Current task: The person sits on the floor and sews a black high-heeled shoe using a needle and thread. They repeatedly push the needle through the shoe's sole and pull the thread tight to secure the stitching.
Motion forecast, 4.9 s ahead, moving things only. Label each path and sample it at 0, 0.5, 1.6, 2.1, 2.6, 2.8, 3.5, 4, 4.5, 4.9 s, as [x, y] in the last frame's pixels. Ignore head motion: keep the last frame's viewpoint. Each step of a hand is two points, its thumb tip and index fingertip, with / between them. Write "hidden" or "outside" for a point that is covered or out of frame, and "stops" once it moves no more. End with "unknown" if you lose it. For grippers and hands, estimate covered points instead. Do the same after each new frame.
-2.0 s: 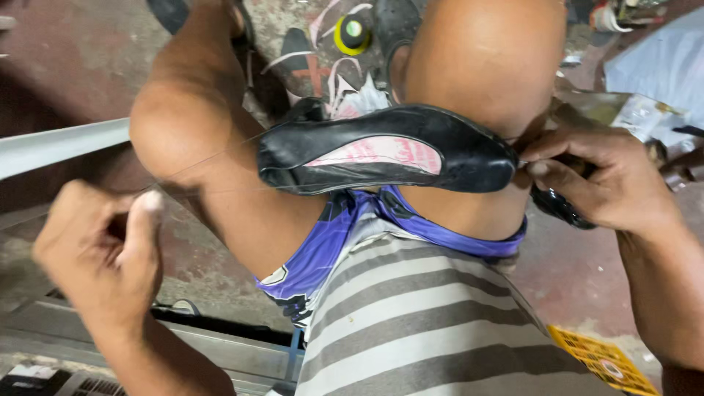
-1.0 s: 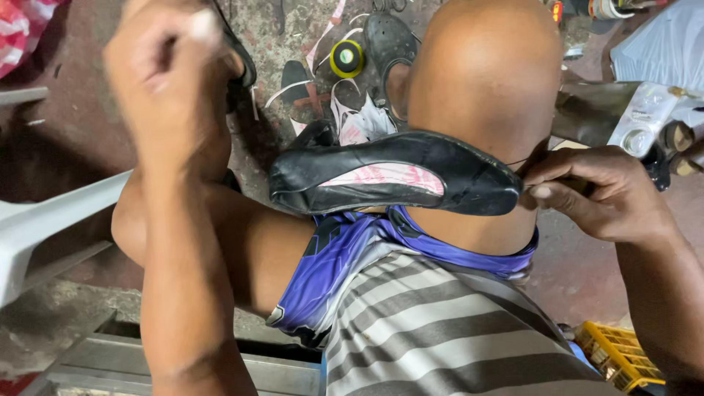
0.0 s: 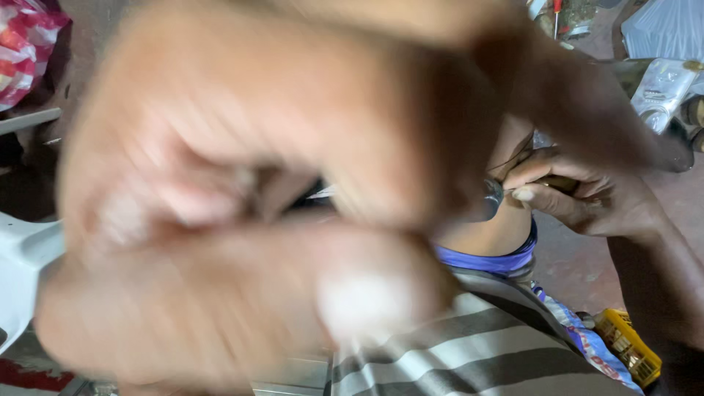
black high-heeled shoe: [484, 198] [375, 179] [382, 158] [384, 160] [355, 174] [353, 176] [350, 173] [356, 170] [352, 177] [349, 174]
wooden-handled sewing awl: [553, 184] [553, 189] hidden [532, 160] [512, 206] [484, 214] [464, 213] [467, 217] [469, 216] [475, 205]
black sewing thread: [137, 289] [105, 293] [265, 233] [259, 223] [245, 236] [244, 235] [239, 231] [235, 227] [238, 229] [245, 228]
left hand: [207, 143]/[205, 163] [49, 279]/[52, 287] [377, 194]/[366, 182] [317, 227]/[327, 218] [375, 201]/[365, 216] [384, 207]/[370, 224] [383, 209]/[372, 220] [385, 211]/[374, 225] [374, 214]/[369, 225] [378, 207]/[361, 222]

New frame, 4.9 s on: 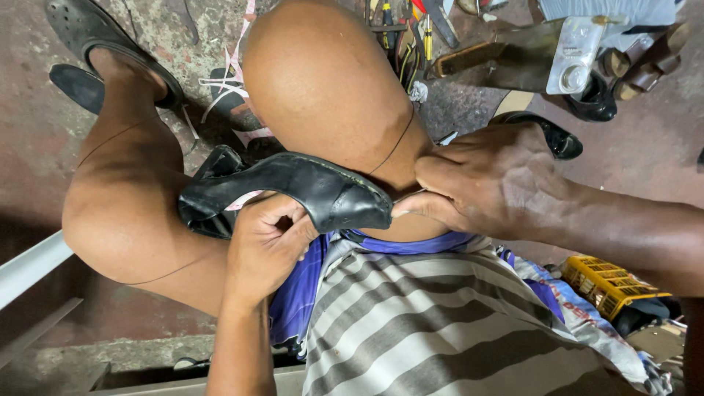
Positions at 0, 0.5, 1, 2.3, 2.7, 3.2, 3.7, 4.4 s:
black high-heeled shoe: [286, 185] [290, 188] [293, 188] [278, 188] [245, 192] [246, 194] [301, 200] [300, 201]
wooden-handled sewing awl: [416, 194] [493, 163] [457, 199] [428, 206] [441, 207] [430, 211] [490, 201] hidden
black sewing thread: [176, 271] [416, 195] [434, 212] [383, 214] [374, 209] [352, 203] [437, 235] [428, 194]
left hand: [324, 213]/[310, 231] [293, 233]/[289, 217] [419, 210]/[411, 203] [366, 208]/[363, 189] [337, 206]/[327, 180] [334, 210]/[330, 181] [428, 256]/[435, 194] [447, 278]/[426, 164]
right hand: [403, 220]/[448, 191] [460, 185]/[511, 167] [429, 239]/[449, 204] [404, 228]/[394, 204] [416, 233]/[418, 226] [414, 238]/[420, 236] [479, 231]/[470, 238] [554, 49]/[560, 39]

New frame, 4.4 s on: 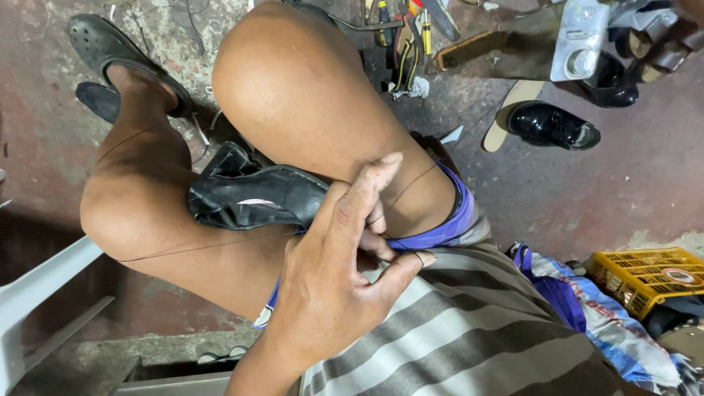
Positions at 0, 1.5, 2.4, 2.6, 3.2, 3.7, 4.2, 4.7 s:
black high-heeled shoe: [273, 196] [289, 189] [289, 182] [285, 185] [284, 181] [286, 186] stops
wooden-handled sewing awl: hidden [413, 190] [412, 196] [419, 206] [398, 194] [403, 198] [405, 193] [413, 140]
black sewing thread: [412, 185] [225, 246] [201, 252] [196, 256] [294, 218] [185, 258] [187, 257] [175, 257]
left hand: [424, 265]/[390, 153] [116, 281]/[137, 330] [309, 207]/[297, 216] [308, 205]/[281, 228] [265, 224]/[261, 254] [316, 216]/[308, 211] [322, 218]/[296, 229] [320, 218]/[299, 227]
right hand: [540, 28]/[547, 17] [371, 217]/[367, 169] [376, 228]/[368, 172] [389, 249]/[376, 144] [359, 234]/[345, 166] [362, 228]/[352, 192] [377, 243]/[364, 182] [406, 160]/[410, 182]

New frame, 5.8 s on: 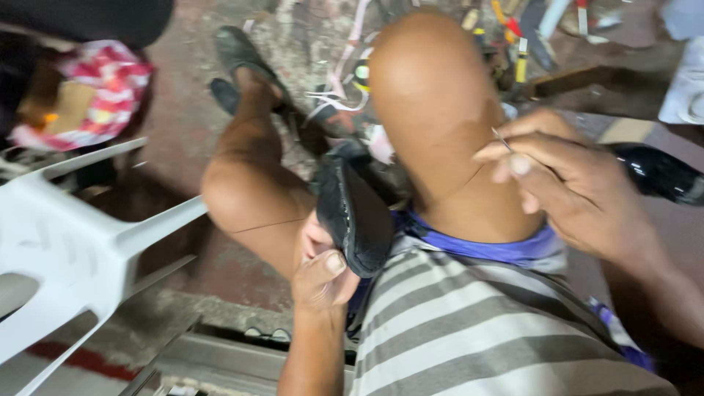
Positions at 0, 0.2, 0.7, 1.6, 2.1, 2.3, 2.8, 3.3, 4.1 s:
black high-heeled shoe: [350, 209] [343, 211] [347, 210] [351, 207] [341, 197] [342, 189] [342, 167] [341, 176] [331, 176]
wooden-handled sewing awl: [523, 157] [543, 192] [407, 272] [379, 270] [378, 250] [400, 237] [469, 217] [437, 209] [446, 212]
black sewing thread: [468, 181] [266, 219] stops
left hand: [340, 261]/[355, 209] [318, 270]/[342, 202] [311, 273]/[337, 204] [323, 265]/[356, 191] [356, 260]/[362, 208] [374, 253]/[373, 211] [409, 228]/[394, 205] [421, 223]/[402, 203] [437, 214]/[420, 203]
right hand: [514, 163]/[487, 157] [499, 196]/[480, 165] [386, 279]/[352, 258] [373, 276]/[353, 258] [432, 269]/[394, 247] [446, 259]/[410, 229] [449, 219]/[425, 213] [470, 206]/[438, 199] [486, 216]/[453, 200]

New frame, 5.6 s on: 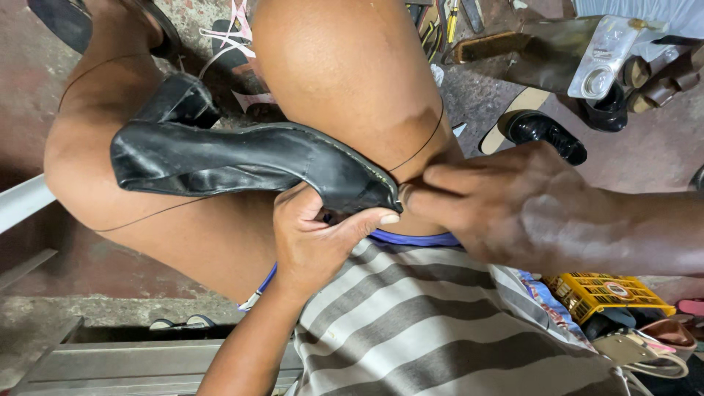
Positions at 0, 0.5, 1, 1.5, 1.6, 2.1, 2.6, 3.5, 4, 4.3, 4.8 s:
black high-heeled shoe: [253, 156] [253, 151] [248, 148] [243, 148] [242, 150] [242, 150] [276, 162] [254, 155] [262, 148] stops
wooden-handled sewing awl: [401, 201] hidden hidden hidden hidden hidden [476, 197] [437, 188] [417, 191] [407, 192] [394, 192]
black sewing thread: [152, 215] [152, 215] [152, 215] [152, 215] [152, 215] [152, 215] [220, 241] [152, 257] [162, 232] [149, 235] [152, 237]
left hand: [391, 212]/[373, 197] [389, 205]/[374, 193] [389, 206]/[373, 195] [389, 202]/[373, 193] [388, 203]/[371, 195] [385, 204]/[368, 196] [117, 271]/[136, 281] [252, 206]/[274, 201] [318, 189]/[312, 208] [316, 189]/[317, 206] [311, 194]/[325, 200]
right hand: [456, 229]/[402, 200] [447, 213]/[418, 197] [417, 209]/[411, 191] [405, 205]/[424, 199] [417, 200]/[425, 196] [434, 203]/[413, 190] [437, 208]/[435, 202] [450, 197]/[426, 182] [453, 201]/[426, 186] [462, 213]/[431, 187] [447, 216]/[418, 174]

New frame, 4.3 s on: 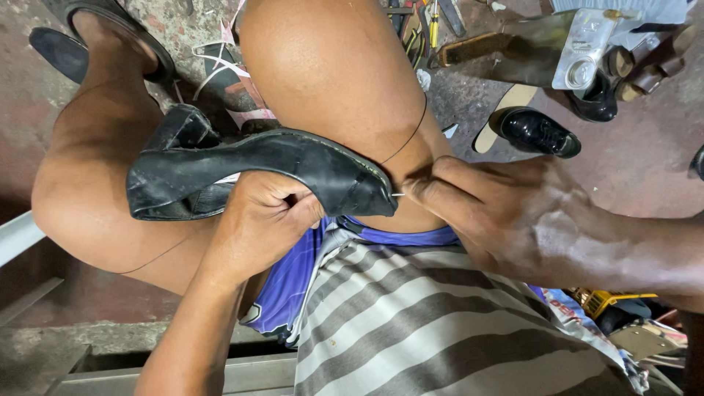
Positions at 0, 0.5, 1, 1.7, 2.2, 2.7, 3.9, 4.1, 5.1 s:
black high-heeled shoe: [262, 163] [257, 164] [246, 163] [261, 170] [267, 172] [269, 175] [273, 161] [271, 161] [298, 169]
wooden-handled sewing awl: [401, 195] [390, 196] [380, 193] [412, 191] [453, 136] [444, 193] [431, 236] [440, 210] [440, 169]
black sewing thread: [160, 256] [161, 259] [155, 260] [170, 259] [422, 191] [431, 201] [380, 209] [375, 211] [423, 162]
left hand: [314, 200]/[317, 216] [310, 205]/[324, 210] [311, 200]/[316, 212] [313, 207]/[316, 214] [304, 208]/[295, 203] [427, 226]/[424, 205] [327, 238]/[325, 189] [325, 236]/[323, 187] [308, 261]/[317, 223]
right hand: [455, 210]/[424, 188] [443, 215]/[410, 176] [429, 212]/[398, 180] [411, 209]/[432, 193] [440, 198]/[473, 168] [433, 222]/[468, 193] [398, 219]/[402, 209] [408, 230]/[413, 229] [431, 141]/[444, 133]

